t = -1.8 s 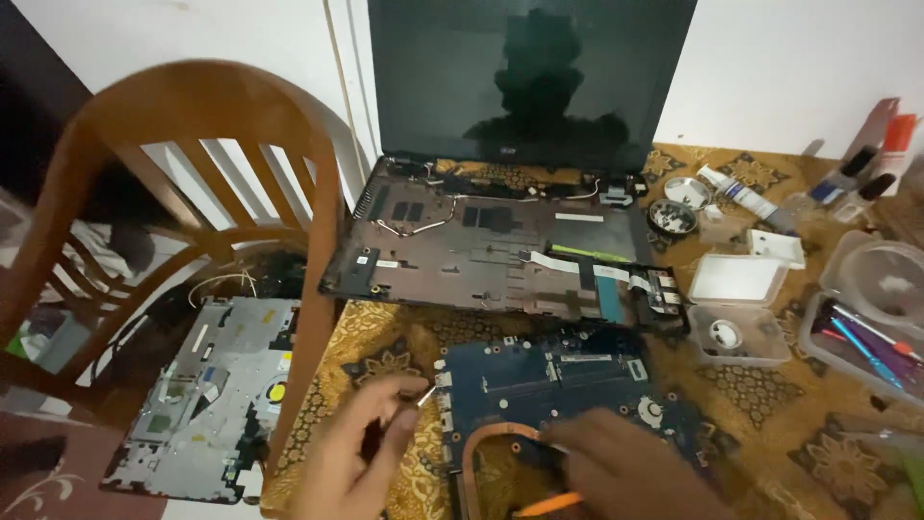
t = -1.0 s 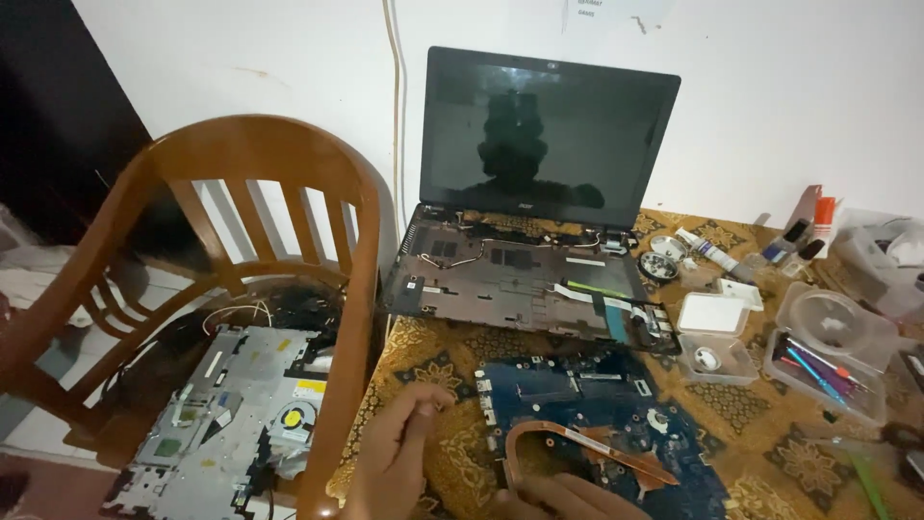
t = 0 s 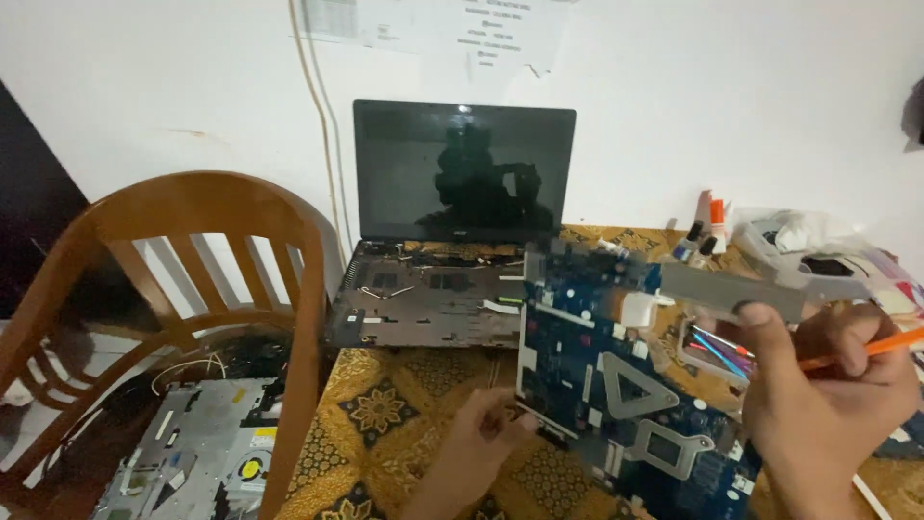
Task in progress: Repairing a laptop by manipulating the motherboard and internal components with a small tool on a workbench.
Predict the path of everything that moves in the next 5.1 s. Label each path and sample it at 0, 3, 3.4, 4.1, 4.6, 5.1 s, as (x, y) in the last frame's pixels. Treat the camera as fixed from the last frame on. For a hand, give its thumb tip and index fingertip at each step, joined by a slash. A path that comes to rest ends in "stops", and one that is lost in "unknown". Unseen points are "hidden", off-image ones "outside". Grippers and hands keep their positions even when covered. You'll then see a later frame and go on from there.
blue laptop motherboard: (635, 383) (556, 417) stops
orange plastic spudger: (866, 350) outside (624, 386) (638, 391) (650, 414) (663, 438)
metal tweezers: hidden (454, 361) (556, 388) (558, 448) (541, 406) (558, 417)
left hand: (528, 410)/(526, 395) (491, 407)/(467, 424) (566, 443)/(557, 433) (568, 459)/(548, 453) (552, 409)/(527, 417) (566, 424)/(566, 430)
right hand: (760, 304)/(828, 364) outside/(736, 488) (609, 393)/(633, 402) (618, 374)/(647, 390) (597, 458)/(593, 454) (597, 451)/(632, 464)

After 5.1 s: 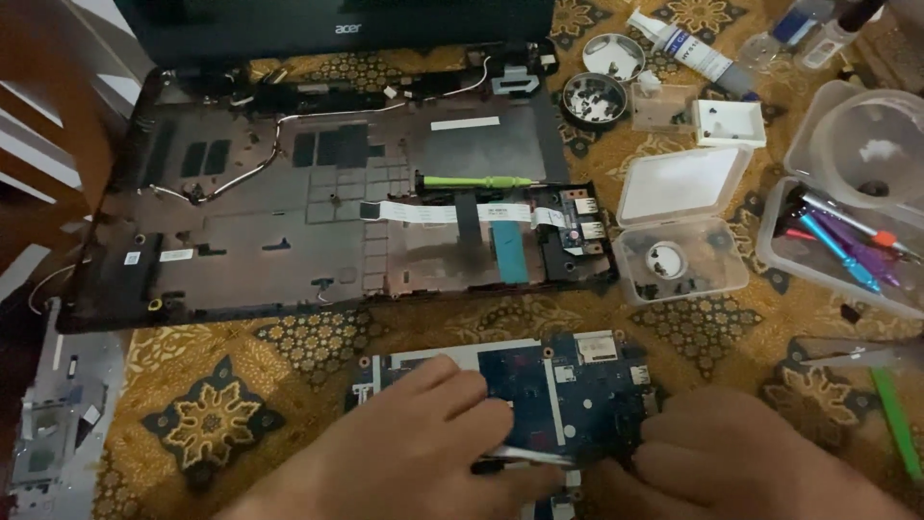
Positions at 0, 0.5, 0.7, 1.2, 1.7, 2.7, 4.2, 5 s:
orange plastic spudger: (725, 460) (743, 499) (899, 439) (781, 314) (753, 323) (678, 360) (730, 316) (667, 440)
metal tweezers: (525, 455) (537, 470) (534, 462) (519, 420) (498, 404) (545, 448) (499, 447) (515, 419)
left hand: (540, 485)/(542, 477) (559, 491)/(498, 471) (553, 488)/(494, 469) (525, 483)/(535, 458) (503, 390)/(507, 393) (516, 462)/(544, 437) (544, 464)/(567, 445) (563, 445)/(550, 431)
right hand: (598, 478)/(659, 497) (683, 427)/(689, 432) (801, 377)/(731, 346) (801, 282)/(731, 340) (730, 297)/(718, 382) (646, 348)/(620, 397) (700, 318)/(668, 392) (576, 467)/(568, 427)

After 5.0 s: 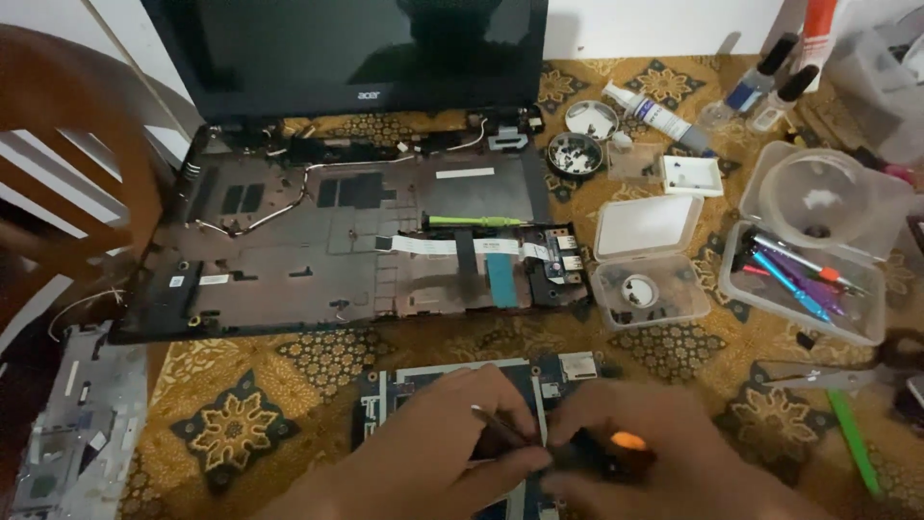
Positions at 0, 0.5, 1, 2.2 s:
orange plastic spudger: (630, 441) (625, 421) (607, 424) (605, 354)
metal tweezers: (502, 428) (516, 424) hidden (614, 388)
left hand: (544, 449)/(534, 440) (535, 437)/(550, 437) (536, 455)/(561, 416) (493, 431)/(473, 414)
right hand: (554, 465)/(547, 431) (553, 456)/(537, 436) (555, 489)/(561, 490) (595, 427)/(574, 433)

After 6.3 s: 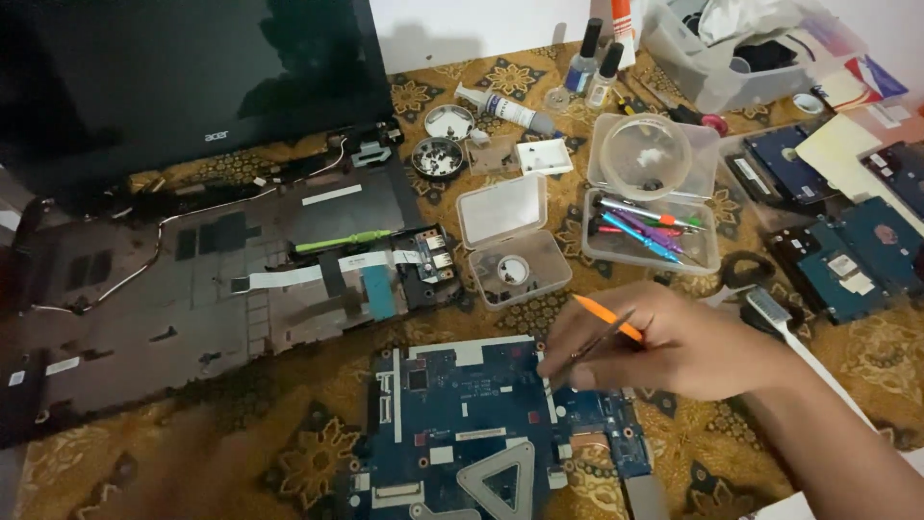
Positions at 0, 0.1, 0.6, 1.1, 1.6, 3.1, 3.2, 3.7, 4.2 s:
orange plastic spudger: (612, 319) (617, 311) (632, 295) (667, 372) (635, 395) (628, 405) stops
metal tweezers: (592, 344) (601, 345) (597, 349) (601, 375) (579, 390) (570, 407) stops
right hand: (572, 376)/(546, 376) (576, 385)/(553, 367) (582, 384)/(575, 359) (591, 396)/(615, 407) (582, 402)/(574, 392) (565, 419)/(559, 413) (568, 420)/(560, 412) (568, 423)/(559, 410) (568, 421)/(566, 426)

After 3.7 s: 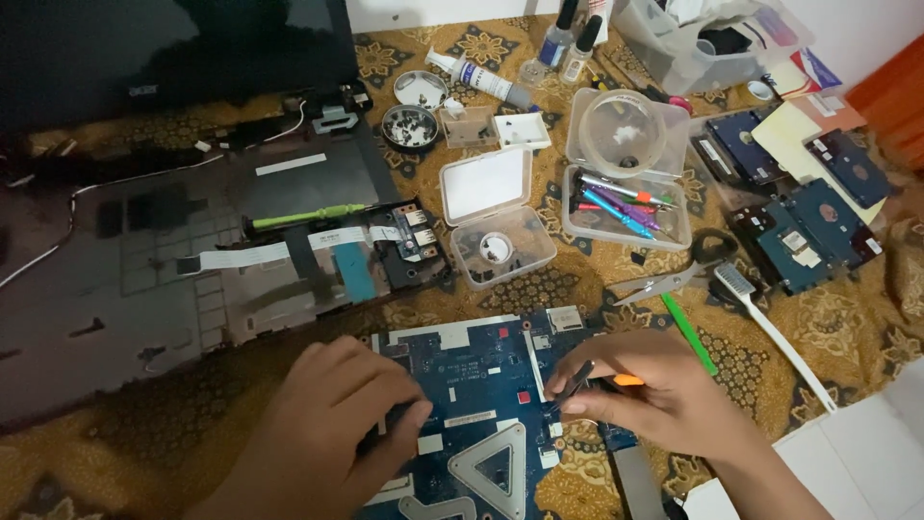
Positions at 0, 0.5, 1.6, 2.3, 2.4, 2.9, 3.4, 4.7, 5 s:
orange plastic spudger: (630, 380) (628, 383) (622, 392) (574, 394) (515, 408) (637, 304) (610, 366) (590, 403) (587, 405)
metal tweezers: (570, 387) (571, 382) (563, 385) (507, 396) (449, 422) (412, 416) (482, 429) (540, 410) (540, 409)
left hand: (427, 413)/(430, 404) (429, 411)/(428, 407) (428, 409)/(429, 403) (442, 430)/(441, 412) (443, 430)/(443, 404) (405, 395)/(415, 389) (463, 442)/(486, 410) (515, 437)/(534, 406) (519, 429)/(533, 408)
right hand: (568, 400)/(556, 388) (568, 398)/(565, 403) (562, 400)/(555, 397) (510, 435)/(498, 390) (467, 455)/(458, 412) (623, 342)/(589, 338) (637, 379)/(608, 379) (607, 413)/(604, 401) (609, 417)/(605, 403)

